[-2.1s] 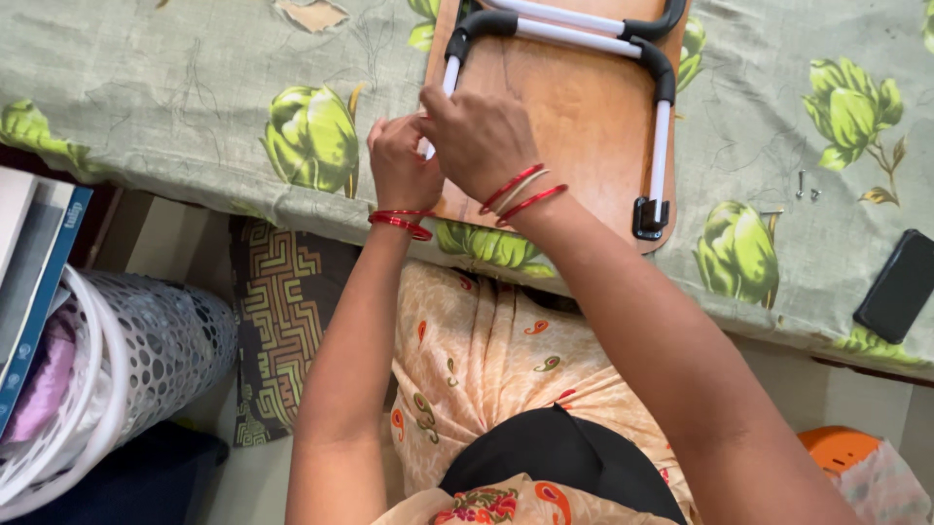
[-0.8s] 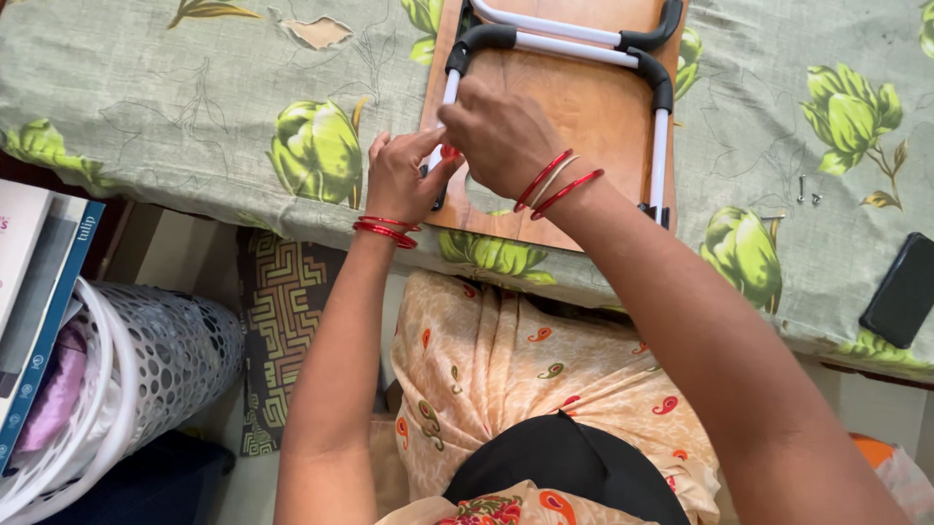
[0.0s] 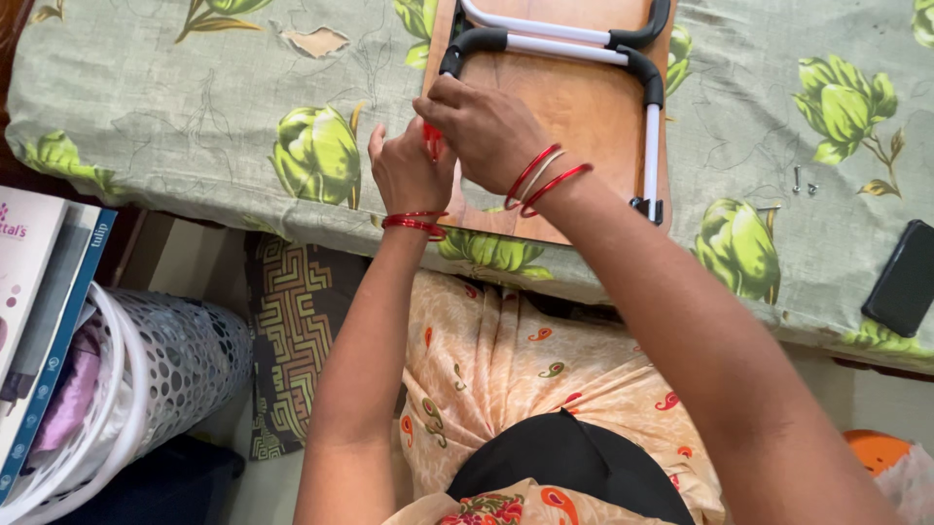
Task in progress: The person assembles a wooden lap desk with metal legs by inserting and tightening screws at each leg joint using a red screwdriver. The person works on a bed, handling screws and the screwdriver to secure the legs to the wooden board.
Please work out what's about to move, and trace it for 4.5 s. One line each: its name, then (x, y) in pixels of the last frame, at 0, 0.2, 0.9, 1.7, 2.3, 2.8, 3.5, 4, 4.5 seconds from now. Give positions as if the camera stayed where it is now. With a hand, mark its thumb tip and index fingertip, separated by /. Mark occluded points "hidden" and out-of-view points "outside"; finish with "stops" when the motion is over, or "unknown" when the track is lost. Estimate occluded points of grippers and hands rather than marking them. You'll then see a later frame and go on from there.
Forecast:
red screwdriver: (432, 137) (433, 141) (442, 139) hidden hidden hidden (465, 87) (599, 172) (801, 248)
left hand: (453, 133)/(437, 131) (455, 141)/(438, 131) (459, 139)/(440, 131) (448, 143)/(437, 145) (454, 158)/(449, 149) (461, 139)/(459, 124) (470, 113)/(468, 86) (583, 179)/(585, 136) (704, 241)/(711, 208)
right hand: (450, 132)/(424, 106) (443, 131)/(441, 124) (454, 132)/(441, 115) (434, 136)/(440, 125) (453, 151)/(432, 143) (449, 121)/(450, 110) (458, 102)/(459, 53) (594, 177)/(617, 163) (811, 256)/(836, 258)

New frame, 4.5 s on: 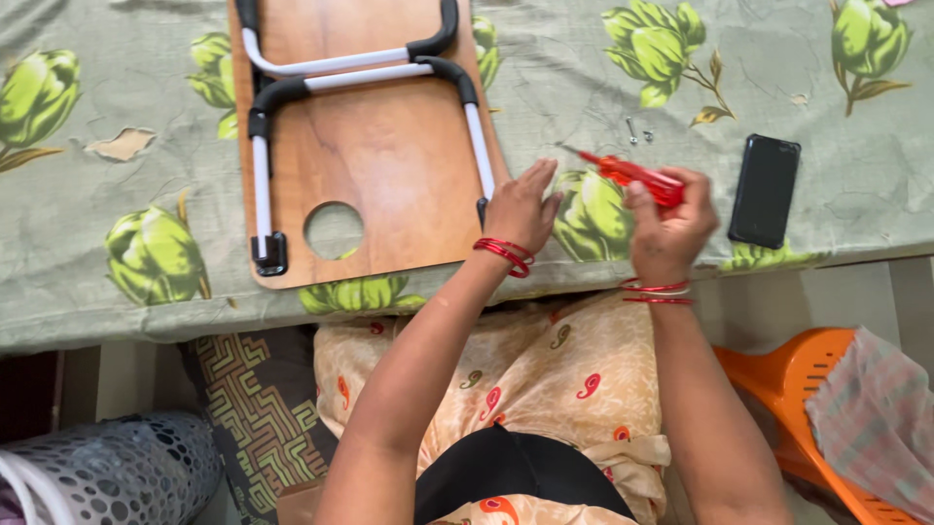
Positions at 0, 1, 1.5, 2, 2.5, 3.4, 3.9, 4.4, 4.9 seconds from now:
red screwdriver: (628, 174) (693, 156) (690, 159) (694, 170) (700, 172) (693, 171) (690, 169) (656, 170) (634, 169)
small metal screw: (648, 136) (648, 136) (599, 131) (589, 144) (600, 144) (598, 143) (590, 143) (539, 150) (527, 152)
left hand: (560, 194)/(555, 159) (578, 210)/(568, 181) (575, 172)/(560, 140) (581, 157)/(578, 149) (580, 160)/(580, 159) (591, 151)/(586, 155) (577, 155)/(581, 144) (524, 143)/(539, 141) (519, 145)/(534, 146)
right hand: (638, 179)/(661, 172) (699, 158)/(721, 156) (711, 161)/(736, 155) (724, 177)/(747, 171) (728, 179)/(751, 173) (721, 178)/(744, 173) (720, 176)/(743, 170) (688, 178)/(709, 168) (669, 174)/(690, 162)

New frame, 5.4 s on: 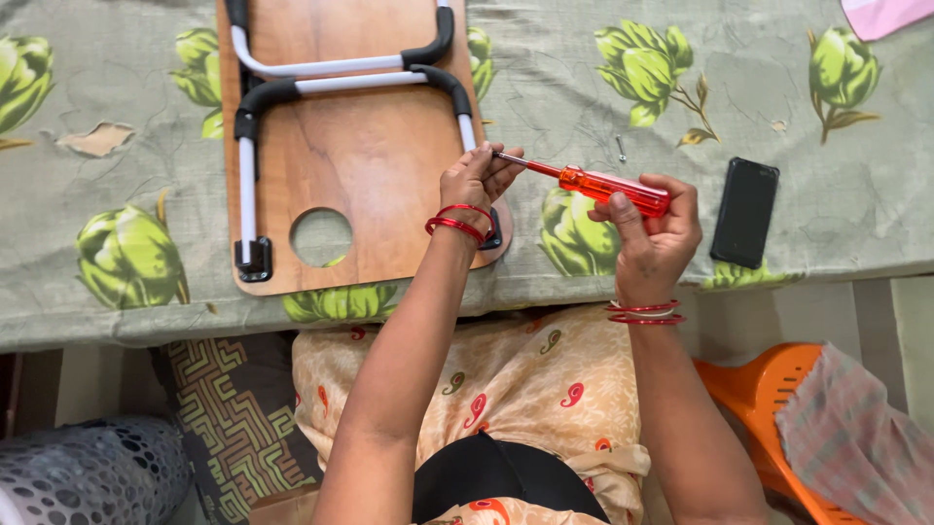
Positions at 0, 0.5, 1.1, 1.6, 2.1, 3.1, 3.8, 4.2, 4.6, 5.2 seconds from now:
wooden lap desk with folding legs: (347, 85) (347, 85) (324, 103) (351, 89) (330, 96) stops
red screwdriver: (590, 184) (470, 177) (303, 182) (348, 176) (320, 196) (329, 184) (315, 192) (322, 199) (327, 192) (332, 194)
small metal screw: (493, 152) hidden hidden (380, 242) hidden hidden hidden hidden hidden hidden
left hand: (484, 143)/(498, 147) (375, 175)/(374, 169) (309, 253)/(301, 260) (373, 247)/(373, 234) (372, 237)/(370, 216) (351, 200)/(333, 183) (352, 185)/(341, 175) (349, 188)/(338, 178) (355, 192)/(336, 173) (361, 187)/(345, 175)
right hand: (621, 193)/(643, 179) (497, 171)/(518, 139) (317, 179)/(320, 133) (347, 154)/(345, 110) (323, 186)/(299, 142) (296, 178)/(334, 150) (300, 195)/(279, 184) (290, 190)/(305, 175) (303, 171)/(302, 146) (302, 175)/(315, 166)

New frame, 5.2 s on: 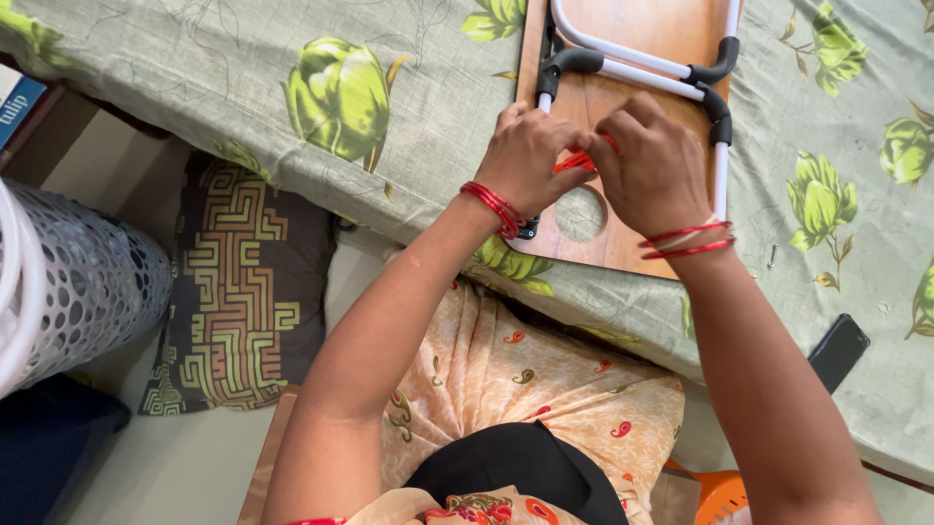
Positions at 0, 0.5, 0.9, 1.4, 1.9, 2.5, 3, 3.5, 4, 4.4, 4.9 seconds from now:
red screwdriver: (574, 160) (576, 153) (571, 165) (569, 159) (574, 159) (567, 160) (568, 157) (554, 158) stops
left hand: (593, 170)/(580, 149) (593, 174)/(583, 149) (583, 183)/(585, 151) (591, 176)/(580, 153) (587, 180)/(585, 149) (585, 176)/(580, 155) (584, 177)/(564, 161) (570, 144)/(552, 152) (582, 178)/(558, 158) (572, 174)/(566, 145) (574, 175)/(557, 157)
right hand: (586, 132)/(598, 132) (592, 142)/(615, 134) (585, 144)/(595, 122) (588, 135)/(596, 119) (594, 164)/(592, 146) (582, 167)/(586, 146) (581, 167)/(566, 146) (565, 130)/(584, 134) (582, 167)/(569, 138) (571, 143)/(574, 134) (579, 172)/(564, 141)

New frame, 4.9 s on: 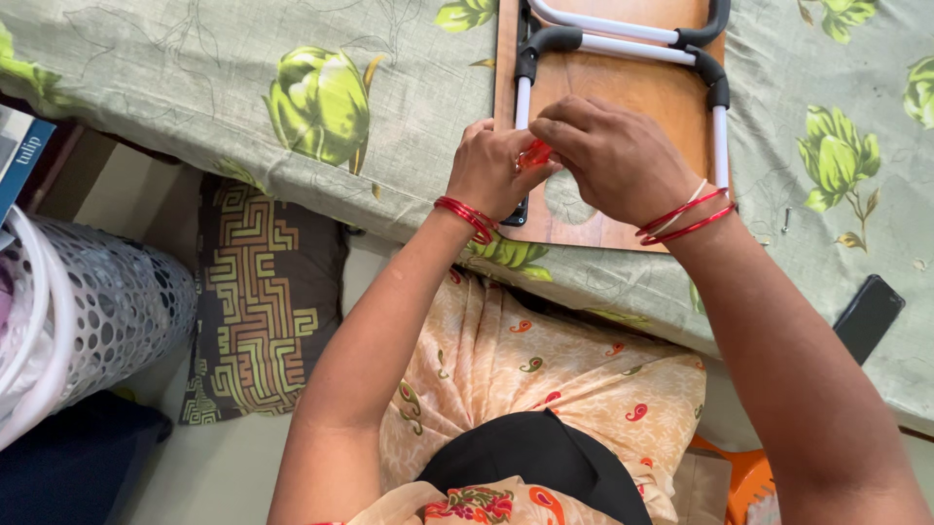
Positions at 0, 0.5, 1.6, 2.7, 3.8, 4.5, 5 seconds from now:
wooden lap desk with folding legs: (617, 61) (617, 61) (617, 61) (617, 61) (612, 80) (610, 68) (642, 75)
red screwdriver: (534, 155) (533, 157) (527, 153) (587, 120) (819, 305) (821, 319) (851, 327)
long metal bolt: (756, 250) (756, 250) (756, 250) (756, 250) (756, 250) (756, 250) (785, 259)
left hand: (559, 163)/(541, 147) (549, 168)/(536, 156) (530, 162)/(517, 154) (588, 128)/(578, 101) (667, 280)/(686, 245) (680, 290)/(689, 258) (709, 274)/(719, 241)
right hand: (558, 160)/(537, 131) (548, 157)/(542, 143) (532, 126)/(541, 119) (588, 79)/(605, 80) (810, 316)/(815, 316) (805, 336)/(804, 338) (846, 350)/(843, 352)

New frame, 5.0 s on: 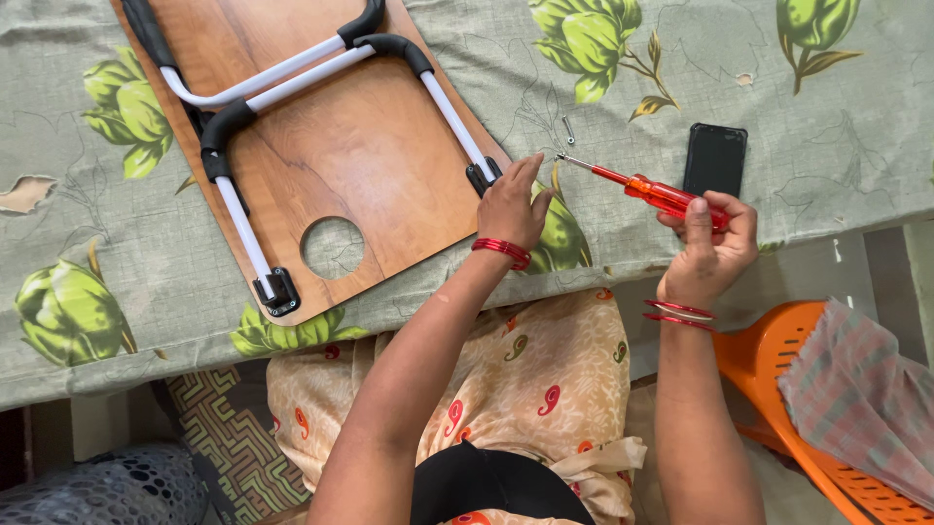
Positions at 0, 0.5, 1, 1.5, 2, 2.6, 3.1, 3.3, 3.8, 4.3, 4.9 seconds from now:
wooden lap desk with folding legs: (295, 88) (295, 88) (295, 88) (295, 88) (295, 88) (295, 88) (312, 114) (309, 104) (270, 80) (79, 106) outside
red screwdriver: (651, 191) (651, 185) (671, 176) (629, 169) (627, 198) (627, 198) (627, 198) (627, 198) (627, 198) hidden hidden
long metal bolt: (552, 159) (546, 153) (545, 156) (522, 180) (471, 206) (530, 175) hidden hidden hidden hidden hidden
left hand: (550, 191)/(539, 153) (546, 157)/(544, 148) (547, 157)/(544, 152) (520, 187)/(522, 180) (474, 217)/(472, 220) (481, 180)/(472, 160) (473, 160)/(467, 161) (477, 153)/(472, 160) (463, 76)/(467, 69) (422, 55)/(421, 55) (424, 57)/outside
right hand: (700, 198)/(706, 199) (708, 197)/(712, 197) (714, 204)/(720, 205) (625, 198)/(656, 176) (479, 208)/(474, 205) (544, 170)/(541, 164) (545, 179)/(541, 174) (530, 171)/(524, 170) (527, 64)/(526, 67) outside outside

